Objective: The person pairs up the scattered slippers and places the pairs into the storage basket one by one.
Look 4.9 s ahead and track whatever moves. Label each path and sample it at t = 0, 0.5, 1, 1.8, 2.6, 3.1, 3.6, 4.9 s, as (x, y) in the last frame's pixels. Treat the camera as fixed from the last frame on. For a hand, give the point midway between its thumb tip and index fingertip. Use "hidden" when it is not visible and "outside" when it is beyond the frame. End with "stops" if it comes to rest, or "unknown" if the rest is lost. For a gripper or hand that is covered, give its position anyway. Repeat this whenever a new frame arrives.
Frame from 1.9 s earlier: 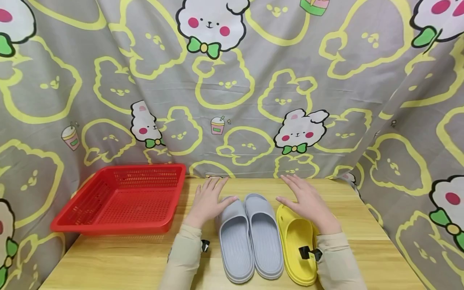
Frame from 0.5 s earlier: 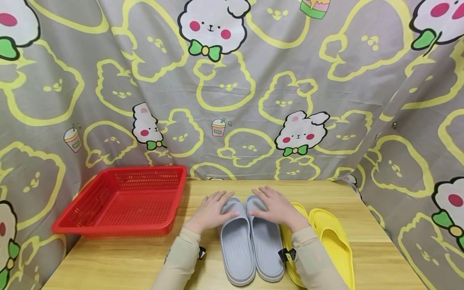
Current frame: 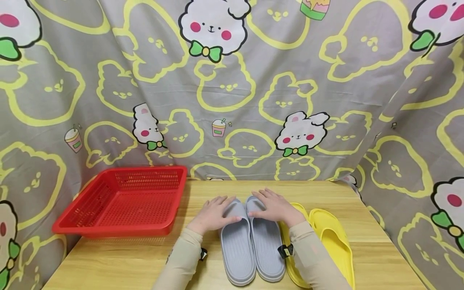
gray slipper: (237, 242) (238, 242) (238, 242) (235, 240) (231, 230) (229, 225) (226, 222) (221, 214)
gray slipper: (266, 239) (267, 239) (267, 239) (265, 238) (264, 235) (265, 231) (266, 228) (267, 223)
left hand: (238, 208) (239, 211) (238, 213) (235, 210) (227, 202) (225, 199) (223, 197) (213, 192)
right hand: (252, 204) (252, 207) (251, 210) (250, 210) (251, 207) (255, 205) (257, 203) (266, 199)

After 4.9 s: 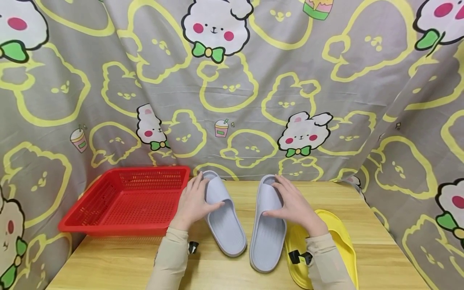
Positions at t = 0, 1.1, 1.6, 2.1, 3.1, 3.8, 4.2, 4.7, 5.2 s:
gray slipper: (223, 213) (216, 198) (213, 191) (210, 185) (213, 185) (221, 187) (225, 189) (227, 189) (229, 190)
gray slipper: (269, 223) (272, 207) (273, 204) (275, 199) (275, 194) (275, 192) stops
left hand: (215, 192) (205, 184) (200, 180) (195, 177) (198, 178) (206, 182) (210, 182) stops
right hand: (268, 199) (281, 189) (286, 188) (291, 185) (292, 187) (290, 188) stops

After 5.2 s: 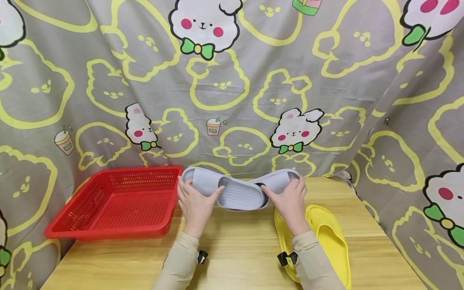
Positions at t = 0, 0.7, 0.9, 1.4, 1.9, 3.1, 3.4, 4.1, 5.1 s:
gray slipper: (222, 189) (228, 189) (227, 189) (223, 189) (220, 186) (231, 189) (233, 190) (240, 191) (242, 193)
gray slipper: (269, 188) (272, 186) (272, 186) (271, 185) (271, 183) (273, 185) (274, 184) (283, 184) (284, 185)
left hand: (204, 182) (211, 186) (210, 185) (207, 185) (204, 184) (210, 182) (210, 184) (215, 190) (213, 193)
right hand: (279, 186) (285, 184) (283, 185) (283, 186) (282, 185) (285, 185) (285, 184) (293, 183) (295, 183)

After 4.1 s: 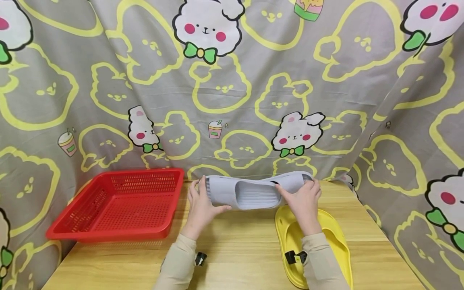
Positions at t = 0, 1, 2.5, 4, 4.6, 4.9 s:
gray slipper: (241, 193) (243, 195) (250, 198) (257, 198) stops
left hand: (216, 192) (214, 195) (224, 202) (233, 201) stops

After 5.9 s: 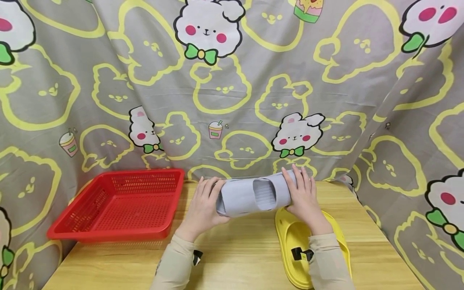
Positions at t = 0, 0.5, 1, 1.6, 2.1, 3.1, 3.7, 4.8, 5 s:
gray slipper: (249, 197) (247, 198) (246, 198) (243, 199) (241, 196) (238, 196) (234, 195) (206, 184) (200, 182)
gray slipper: (277, 189) (274, 193) (272, 195) (267, 197) (266, 195) (262, 194) (258, 193) (234, 178) (228, 175)
right hand: (286, 191) (283, 196) (280, 198) (276, 199) (276, 197) (272, 196) (268, 195) (260, 192) (254, 194)

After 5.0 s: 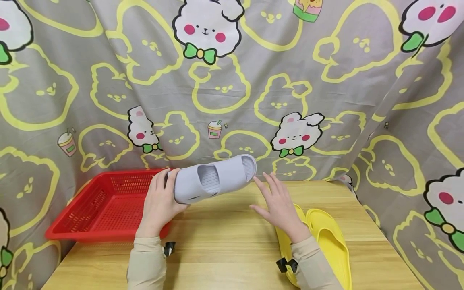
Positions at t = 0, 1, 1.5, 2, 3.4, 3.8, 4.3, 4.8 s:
gray slipper: (199, 182) (178, 181) (166, 181) (156, 182) (133, 187) (128, 187) (124, 186) (118, 184)
gray slipper: (228, 175) (207, 170) (195, 168) (185, 167) (165, 173) (161, 174) (157, 176) (152, 177)
left hand: (182, 188) (160, 189) (148, 190) (138, 192) (112, 197) (107, 197) (102, 194) (94, 190)
right hand: (253, 194) (229, 211) unknown

